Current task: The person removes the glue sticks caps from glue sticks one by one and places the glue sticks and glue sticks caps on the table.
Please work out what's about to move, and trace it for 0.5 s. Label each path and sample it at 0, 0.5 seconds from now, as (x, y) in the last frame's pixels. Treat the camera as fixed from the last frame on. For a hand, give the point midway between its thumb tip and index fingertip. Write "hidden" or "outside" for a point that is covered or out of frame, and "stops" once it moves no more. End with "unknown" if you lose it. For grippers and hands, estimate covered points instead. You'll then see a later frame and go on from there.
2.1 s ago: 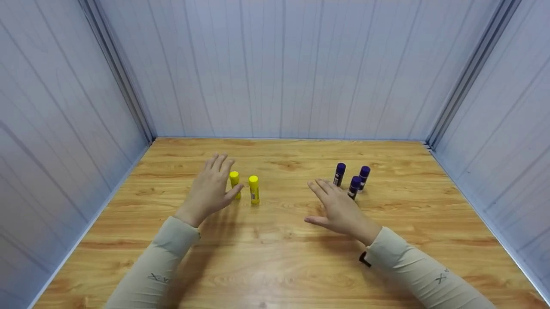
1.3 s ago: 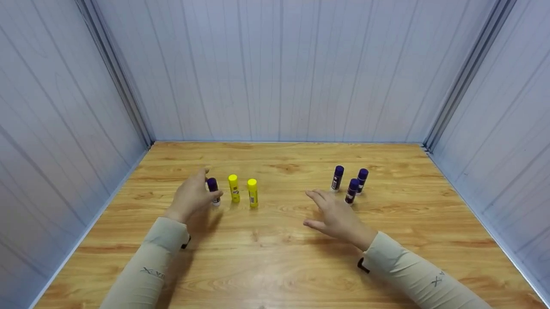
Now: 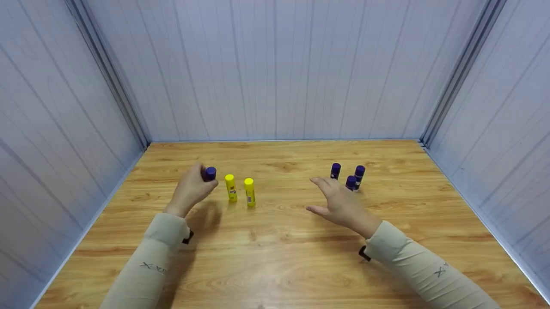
purple glue stick: (210, 179) (231, 174)
purple glue stick cap: (211, 172) (235, 166)
left hand: (210, 178) (231, 173)

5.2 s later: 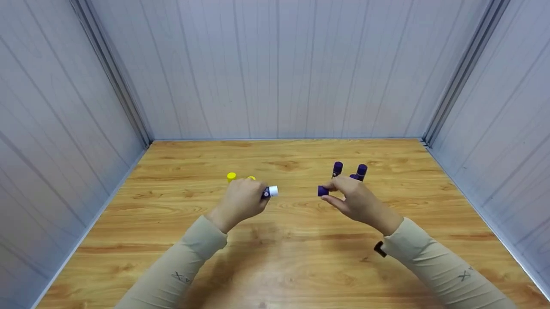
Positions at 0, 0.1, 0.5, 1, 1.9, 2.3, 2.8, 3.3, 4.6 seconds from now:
purple glue stick: (267, 192) (267, 192) (267, 191) (268, 186) (266, 178) (270, 178) (275, 184) (282, 203) (281, 237)
purple glue stick cap: (323, 191) (321, 192) (316, 201) (309, 219) (305, 243) stops
left hand: (259, 195) (259, 195) (263, 194) (273, 191) (276, 179) (273, 177) (277, 181) (284, 201) (280, 237)
right hand: (320, 194) (318, 195) (311, 201) (304, 217) (301, 242) stops

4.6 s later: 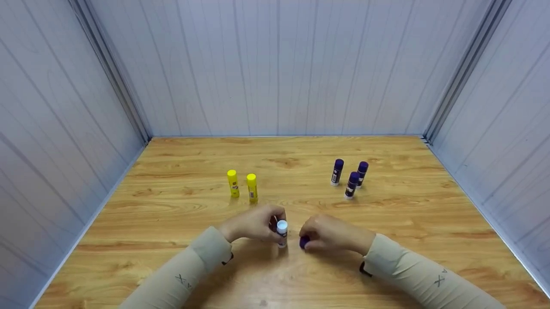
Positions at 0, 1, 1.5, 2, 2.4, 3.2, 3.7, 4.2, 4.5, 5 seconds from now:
yellow glue stick: (234, 185) (234, 185) (234, 185) (234, 185) (234, 186) (233, 185) (229, 177) (236, 168) (249, 169) (272, 172)
yellow glue stick cap: (232, 173) (232, 173) (232, 173) (232, 173) (232, 174) (231, 174) (226, 166) (237, 159) (253, 159) (283, 165)
left hand: (280, 235) (251, 172) (235, 169) (233, 177) (234, 184) (232, 182) (229, 173) (236, 168) (249, 168) (272, 172)
right hand: (301, 243) (300, 242) (301, 243) (300, 243) (300, 243) (300, 240) (300, 236) (304, 209) (306, 196) (308, 179)

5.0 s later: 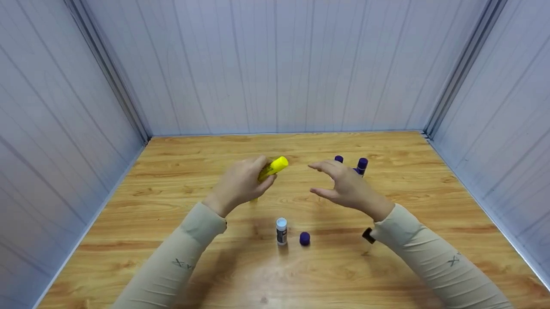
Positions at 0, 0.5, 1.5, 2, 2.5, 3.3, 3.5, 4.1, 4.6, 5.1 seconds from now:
yellow glue stick: (270, 170) (284, 179) (293, 184) (294, 186) (285, 181) (273, 174) (273, 174) (270, 171) (271, 171) (277, 172)
yellow glue stick cap: (281, 163) (298, 176) (305, 182) (304, 185) (311, 180) (306, 192) (305, 196) (305, 211) (305, 220) (304, 225)
left hand: (271, 170) (286, 178) (291, 181) (287, 185) (275, 184) (270, 179) (272, 179) (278, 174) (281, 173) (283, 172)
right hand: (306, 177) (303, 175) (299, 184) (297, 186) (307, 182) (301, 192) (300, 195) (301, 211) (300, 221) (299, 225)

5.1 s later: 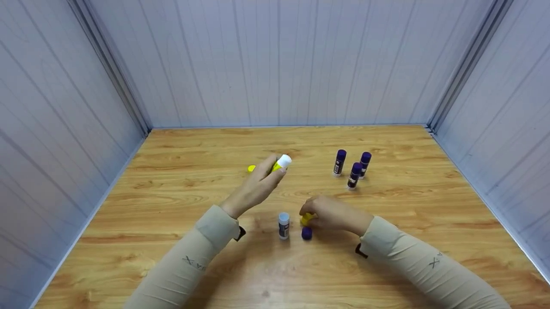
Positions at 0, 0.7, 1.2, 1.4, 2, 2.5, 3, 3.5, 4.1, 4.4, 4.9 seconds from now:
yellow glue stick: (279, 166) (280, 169) (283, 182) (283, 184) (279, 200) (281, 205) stops
yellow glue stick: (251, 169) (251, 169) (251, 169) (251, 169) (251, 169) (251, 169) (251, 169) (251, 169) (251, 169) (251, 169) (257, 181)
left hand: (285, 166) (286, 167) (288, 179) (286, 182) (280, 198) (281, 206) (283, 206) (275, 191) (269, 163) (260, 161) (253, 176)

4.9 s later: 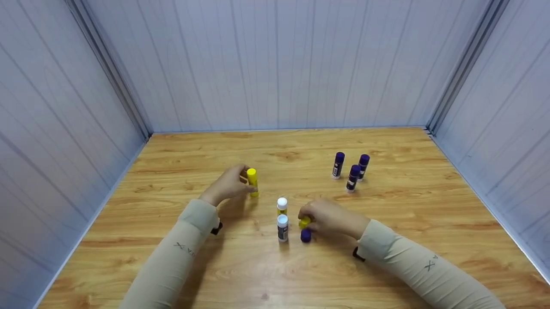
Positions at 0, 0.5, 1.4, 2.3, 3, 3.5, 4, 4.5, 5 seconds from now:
yellow glue stick: (253, 183) (252, 184) (251, 177) (264, 163) (296, 178) (306, 180) (304, 181) (301, 184) (299, 186)
left hand: (252, 179) (252, 181) (254, 178) (268, 166) (291, 177) (298, 182) (296, 181) (286, 181) (286, 184)
right hand: (299, 223) (300, 223) (300, 223) (304, 193) (305, 177) (304, 180) (301, 184) (299, 187) (300, 189)

